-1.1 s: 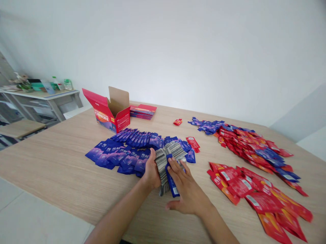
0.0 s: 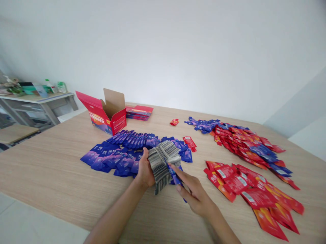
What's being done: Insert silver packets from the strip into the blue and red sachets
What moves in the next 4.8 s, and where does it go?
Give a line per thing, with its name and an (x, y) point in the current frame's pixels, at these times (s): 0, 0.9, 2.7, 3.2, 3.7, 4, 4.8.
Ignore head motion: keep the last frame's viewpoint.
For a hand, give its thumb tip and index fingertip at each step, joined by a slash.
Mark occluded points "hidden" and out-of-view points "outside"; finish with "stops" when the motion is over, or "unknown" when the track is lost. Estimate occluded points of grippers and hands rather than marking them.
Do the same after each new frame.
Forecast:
grey striped cloth: (163, 164) (163, 171) (164, 176) (170, 180) (176, 186) (166, 175) (170, 177)
blue sachet: (176, 178) (173, 178) (174, 176) (177, 171) (185, 166) (177, 166) (187, 167)
left hand: (148, 147)/(166, 148) (154, 151)/(174, 153) (158, 151)/(177, 155) unknown
right hand: (177, 186)/(174, 165) (172, 194)/(173, 161) (168, 184)/(167, 164) (176, 172)/(173, 162) (183, 167)/(181, 156) (176, 172)/(171, 162) (191, 170)/(191, 155)

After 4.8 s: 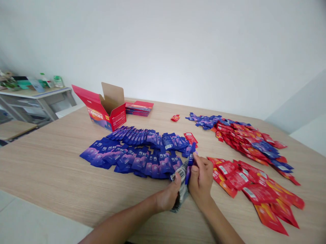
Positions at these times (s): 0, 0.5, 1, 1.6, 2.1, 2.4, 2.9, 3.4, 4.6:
grey striped cloth: (172, 174) (176, 176) (168, 164) (161, 153) (143, 145) (148, 149) (147, 149) (157, 154) (165, 160)
blue sachet: (190, 165) (182, 158) (166, 159) (162, 167) (182, 153) (185, 151) (184, 152) (186, 151) (186, 153)
right hand: (194, 167)/(194, 152) (186, 166)/(187, 154) (179, 175)/(174, 164) (172, 184)/(163, 171) (194, 159)/(186, 153) (198, 156)/(189, 151) (194, 157)/(185, 152) (198, 157)/(189, 149) (182, 163)/(191, 148)

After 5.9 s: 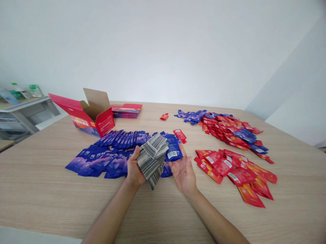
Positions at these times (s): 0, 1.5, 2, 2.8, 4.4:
grey striped cloth: (153, 159) (157, 163) (166, 166) (204, 178) (189, 173)
left hand: (140, 146)/(154, 145) (142, 146)/(154, 141) (161, 157)/(165, 149) (195, 218)/(194, 208) (189, 179)/(192, 167)
right hand: (188, 154)/(181, 142) (172, 169)/(168, 148) (172, 155)/(167, 154) (208, 166)/(194, 159) (193, 165)/(182, 160)

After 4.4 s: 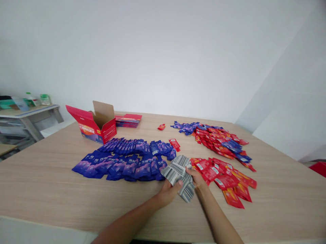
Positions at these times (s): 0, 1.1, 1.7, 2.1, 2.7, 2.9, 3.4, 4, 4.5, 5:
grey striped cloth: (180, 176) (167, 168) (163, 164) (156, 165) (152, 167) (151, 167) (144, 147) (154, 174) (147, 156) (152, 168)
red sachet: hidden (204, 168) (196, 134) (154, 142) (149, 148) (150, 150) (136, 165) (152, 146) (144, 153) (156, 142)
left hand: (179, 180)/(182, 172) (157, 156)/(169, 159) (153, 151)/(165, 154) (146, 148)/(158, 148) (146, 149)/(156, 148) (144, 148)/(153, 146) (129, 147)/(136, 153) (147, 149)/(159, 149) (136, 146)/(148, 145) (146, 149)/(156, 148)
right hand: (183, 170)/(175, 166) (202, 167)/(201, 170) (206, 134)/(205, 142) (161, 145)/(156, 144) (142, 160)/(150, 141) (140, 166)/(148, 142) (131, 180)/(133, 157) (145, 158)/(151, 142) (139, 167)/(141, 151) (154, 148)/(152, 142)

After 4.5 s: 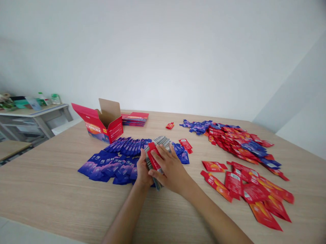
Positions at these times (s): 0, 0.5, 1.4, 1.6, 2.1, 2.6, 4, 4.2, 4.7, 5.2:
grey striped cloth: (158, 159) (163, 173) (159, 160) (162, 149) (165, 147) (170, 181) (160, 166) (158, 163) (163, 148) (164, 156)
red sachet: (154, 156) (167, 143) (159, 156) (152, 154) (153, 153) (162, 150) (160, 153) (164, 159) (156, 155) (157, 157)
left hand: (145, 147)/(158, 146) (156, 151)/(167, 149) (151, 150)/(163, 150) (148, 150)/(159, 151) (148, 151)/(161, 152) (159, 154)/(172, 151) (151, 149)/(163, 148) (147, 148)/(160, 146) (148, 149)/(162, 151) (151, 150)/(164, 148)
right hand: (149, 172)/(151, 153) (165, 150)/(163, 143) (160, 157)/(155, 150) (157, 161)/(152, 152) (154, 162)/(153, 154) (163, 151)/(163, 144) (164, 156)/(162, 153) (170, 159)/(168, 158) (156, 163)/(155, 154) (156, 171)/(152, 151)

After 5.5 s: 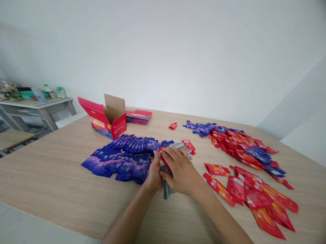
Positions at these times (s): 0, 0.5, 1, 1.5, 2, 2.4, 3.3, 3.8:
grey striped cloth: (168, 173) (166, 173) (170, 182) (169, 180) (171, 177) (171, 176) (173, 176) (168, 155)
red sachet: (165, 161) (165, 165) (169, 166) (170, 169) (176, 152) (176, 153) (173, 148) (163, 155)
left hand: (158, 148)/(173, 152) (155, 148)/(170, 149) (162, 150)/(175, 155) (159, 150)/(173, 152) (163, 151)/(176, 151) (162, 151)/(177, 150) (164, 153)/(177, 150) (157, 153)/(169, 153)
right hand: (162, 170)/(159, 155) (157, 174)/(156, 152) (159, 170)/(162, 158) (165, 155)/(163, 150) (171, 147)/(177, 141) (172, 147)/(174, 142) (170, 149)/(169, 149) (162, 157)/(164, 161)

